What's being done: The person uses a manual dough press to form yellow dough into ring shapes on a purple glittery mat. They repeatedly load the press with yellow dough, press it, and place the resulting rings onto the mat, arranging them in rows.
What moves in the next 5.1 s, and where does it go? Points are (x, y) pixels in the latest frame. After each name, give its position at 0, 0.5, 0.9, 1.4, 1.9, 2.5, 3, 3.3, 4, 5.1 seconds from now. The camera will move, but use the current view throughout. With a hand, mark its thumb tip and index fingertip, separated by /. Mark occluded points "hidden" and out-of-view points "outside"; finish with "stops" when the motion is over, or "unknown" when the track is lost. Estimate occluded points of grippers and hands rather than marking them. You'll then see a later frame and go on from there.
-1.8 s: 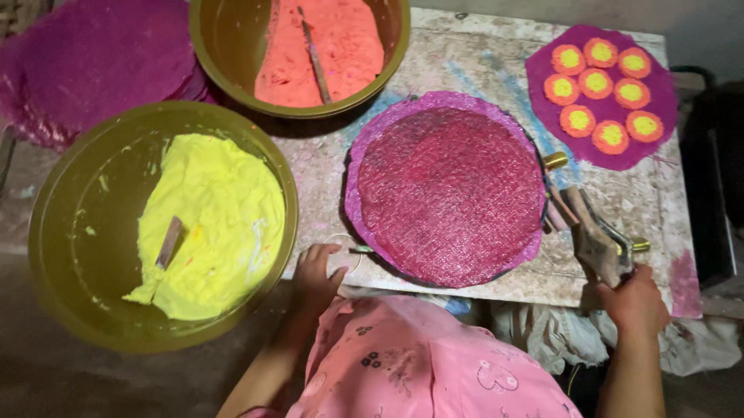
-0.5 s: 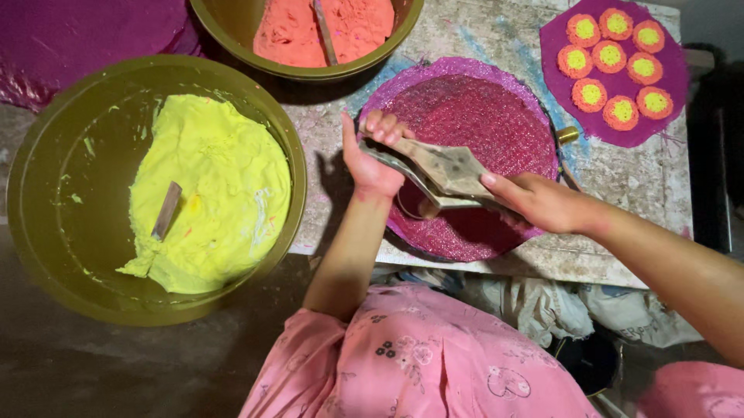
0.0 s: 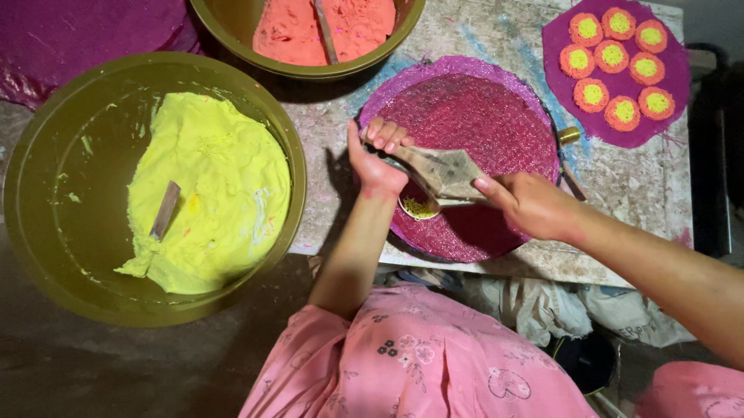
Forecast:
metal dough press with brass barrel: (439, 176) (424, 173) (515, 166) (607, 190) (599, 192) (594, 192) (594, 190) (597, 187) (387, 264) (161, 189)
thin white ring mold: (418, 199) (418, 199) (418, 199) (418, 199) (418, 199) (418, 199) (419, 196) (421, 196) (412, 138) (412, 138)
left hand: (349, 115)/(370, 138) (327, 105)/(352, 130) (406, 145)/(413, 137) (406, 217)/(391, 201) (409, 210)/(406, 209) (395, 225)/(410, 211) (410, 220)/(429, 201) (432, 224)/(409, 161) (399, 266)/(412, 230) (178, 218)/(202, 180)
right hand: (477, 181)/(494, 205) (458, 182)/(461, 192) (565, 181)/(564, 213) (644, 245)/(581, 245) (633, 248)/(575, 239) (627, 246)/(571, 243) (625, 242)/(571, 239) (624, 242)/(570, 239) (451, 275)/(448, 213) (185, 86)/(127, 66)

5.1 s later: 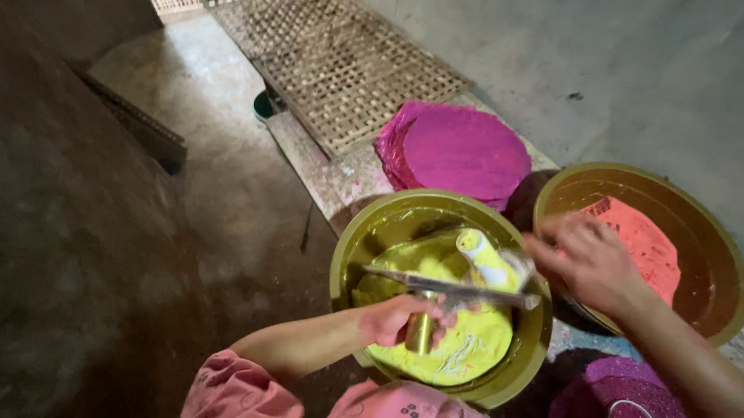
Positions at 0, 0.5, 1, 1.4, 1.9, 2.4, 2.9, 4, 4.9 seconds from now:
metal dough press with brass barrel: (448, 290) (362, 230) (357, 239) (360, 237) (408, 268) (392, 248) (401, 233) (408, 265) (413, 246)
flat wooden spatula with yellow dough stains: hidden (401, 304) (406, 308) (409, 311) (478, 281) (474, 273) (460, 264) (463, 290) (426, 263)
left hand: (444, 318)/(472, 308) (375, 240)/(361, 209) (373, 244)/(355, 212) (375, 242)/(359, 215) (418, 279)/(421, 240) (400, 265)/(399, 241) (412, 251)/(404, 212) (419, 290)/(419, 254) (419, 258)/(416, 228)
right hand: (539, 268)/(529, 240) (411, 309)/(415, 307) (412, 259)/(417, 261) (413, 315)/(405, 311) (502, 293)/(496, 278) (520, 311)/(505, 283) (482, 302)/(474, 270) (534, 329)/(510, 304) (455, 303)/(449, 265)

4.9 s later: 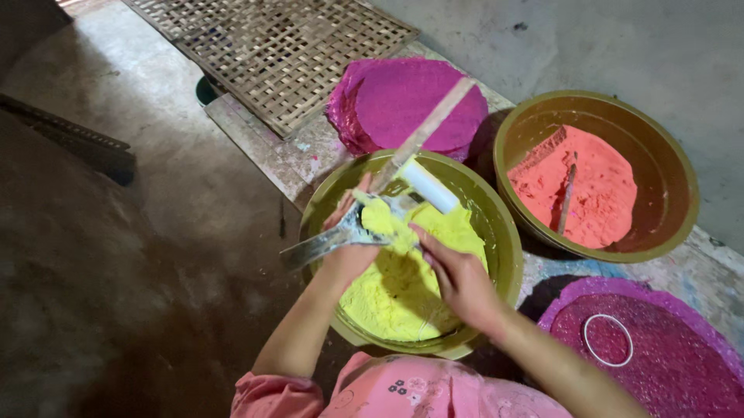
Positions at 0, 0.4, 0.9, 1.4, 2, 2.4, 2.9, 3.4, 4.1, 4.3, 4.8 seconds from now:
metal dough press with brass barrel: (377, 211) (376, 202) (402, 238) (416, 302) (485, 290) outside outside outside outside outside outside
thin white ring mold: (608, 340) (608, 340) (608, 340) (608, 340) (608, 340) (608, 340) (608, 340) (608, 340) (612, 386) (611, 390) (618, 390)
flat wooden spatula with yellow dough stains: (395, 226) (420, 230) (382, 264) stops
round purple glittery mat on a tray: (639, 360) (639, 360) (639, 360) (639, 360) (639, 360) (653, 396) (630, 403) (632, 410) (660, 384) stops
left hand: (385, 223)/(376, 193) (390, 219)/(354, 169) (399, 272)/(427, 250) (427, 318)/(430, 292) (478, 317)/(492, 254) (572, 342)/(566, 297) (537, 370)/(518, 324) (531, 376)/(542, 361) (575, 408)/(588, 389) outside/(599, 410) (641, 322)/(712, 343)
right hand: (424, 260)/(412, 224) (437, 251)/(428, 221) (475, 224)/(490, 164) (469, 340)/(456, 308) (533, 399)/(490, 345) outside outside outside outside outside outside

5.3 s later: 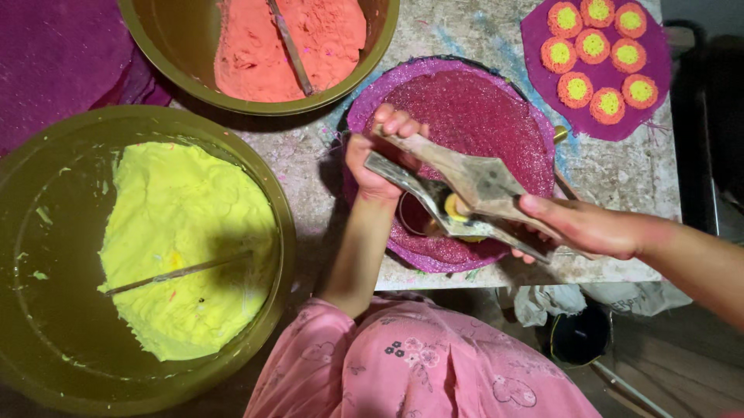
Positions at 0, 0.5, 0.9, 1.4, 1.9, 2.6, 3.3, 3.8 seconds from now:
metal dough press with brass barrel: (471, 195) (457, 196) (442, 180) (496, 186) (617, 217) (614, 221) (454, 219) (415, 181)
thin white ring mold: (420, 214) (420, 214) (420, 214) (420, 214) (430, 212) (409, 173) (404, 204) (404, 204)
left hand: (368, 139)/(380, 120) (363, 135)/(374, 129) (351, 104)/(363, 107) (401, 130)/(435, 117) (430, 235)/(422, 162) (394, 211)/(400, 194) (348, 137)/(408, 113) (305, 124)/(336, 136)
right hand: (521, 198)/(503, 237) (495, 202)/(505, 248) (478, 198)/(481, 222) (550, 207)/(548, 226) (684, 282)/(595, 229) (661, 285)/(578, 241) (498, 222)/(481, 254) (451, 191)/(465, 221)

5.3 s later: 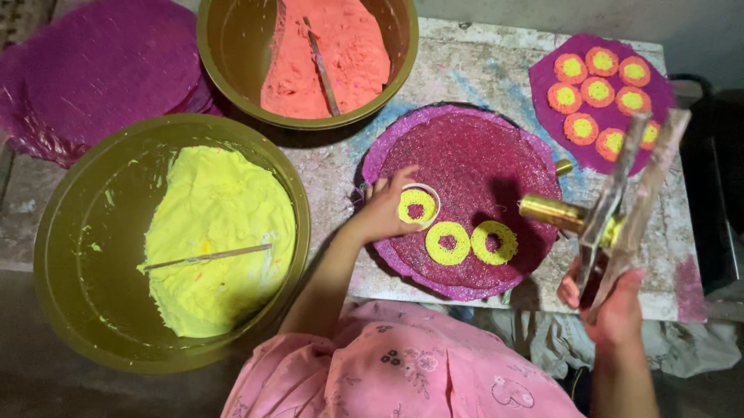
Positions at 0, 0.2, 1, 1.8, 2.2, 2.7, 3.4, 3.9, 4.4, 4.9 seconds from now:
metal dough press with brass barrel: (610, 226) (602, 229) (348, 357) (130, 254) (68, 298) (66, 297) (178, 249) (125, 240) (116, 232) (189, 254)
thin white ring mold: (417, 206) (428, 162) (422, 161) stops
flat wooden spatula with yellow dough stains: (207, 257) (207, 257) (207, 257) (207, 257) (184, 239) (234, 292) (178, 253) (71, 250) (172, 243) (164, 246)
left hand: (419, 230)/(415, 165) (435, 194)/(428, 124) (332, 350)/(342, 325) (163, 269)/(165, 254) (89, 280)/(37, 274) (90, 281)/(41, 277) (208, 252)/(171, 220) (147, 245)/(82, 230) (138, 236)/(79, 217) (222, 259)/(183, 223)
right hand: (646, 274)/(573, 269) (619, 272)/(559, 270) (397, 368)/(411, 322) (209, 211)/(185, 183) (228, 218)/(217, 219) (280, 277)/(241, 283) (219, 238)/(210, 230) (177, 251)/(117, 227) (215, 245)/(194, 226) (214, 261)/(201, 253)

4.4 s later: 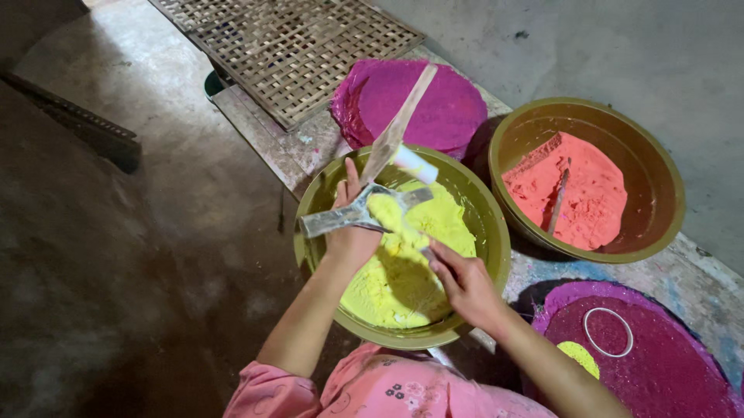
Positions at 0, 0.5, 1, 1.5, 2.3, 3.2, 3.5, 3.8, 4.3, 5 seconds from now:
metal dough press with brass barrel: (379, 202) (397, 250) (383, 235) (359, 213) (324, 181) (408, 304) (428, 288) (513, 298) outside outside
flat wooden spatula with yellow dough stains: (413, 238) (417, 238) (422, 238) (393, 203) (415, 256) (410, 230) stops
round purple glittery mat on a tray: (634, 362) (634, 362) (634, 362) (634, 362) (634, 362) (634, 362) (634, 362) (634, 362) (612, 398) (588, 388)
left hand: (385, 214)/(374, 179) (414, 271)/(412, 227) (400, 254)/(396, 215) (374, 223)/(358, 191) (344, 202)/(340, 182) (415, 327)/(416, 294) (430, 325)/(443, 294) (495, 311)/(506, 255) (567, 299)/(555, 283) (502, 344)/(505, 345)
right hand: (433, 261)/(428, 238) (431, 273)/(426, 260) (475, 248)/(451, 233) (442, 239)/(427, 210) (436, 275)/(422, 247) (448, 337)/(433, 325) (462, 332)/(493, 269) outside/(496, 356) outside outside

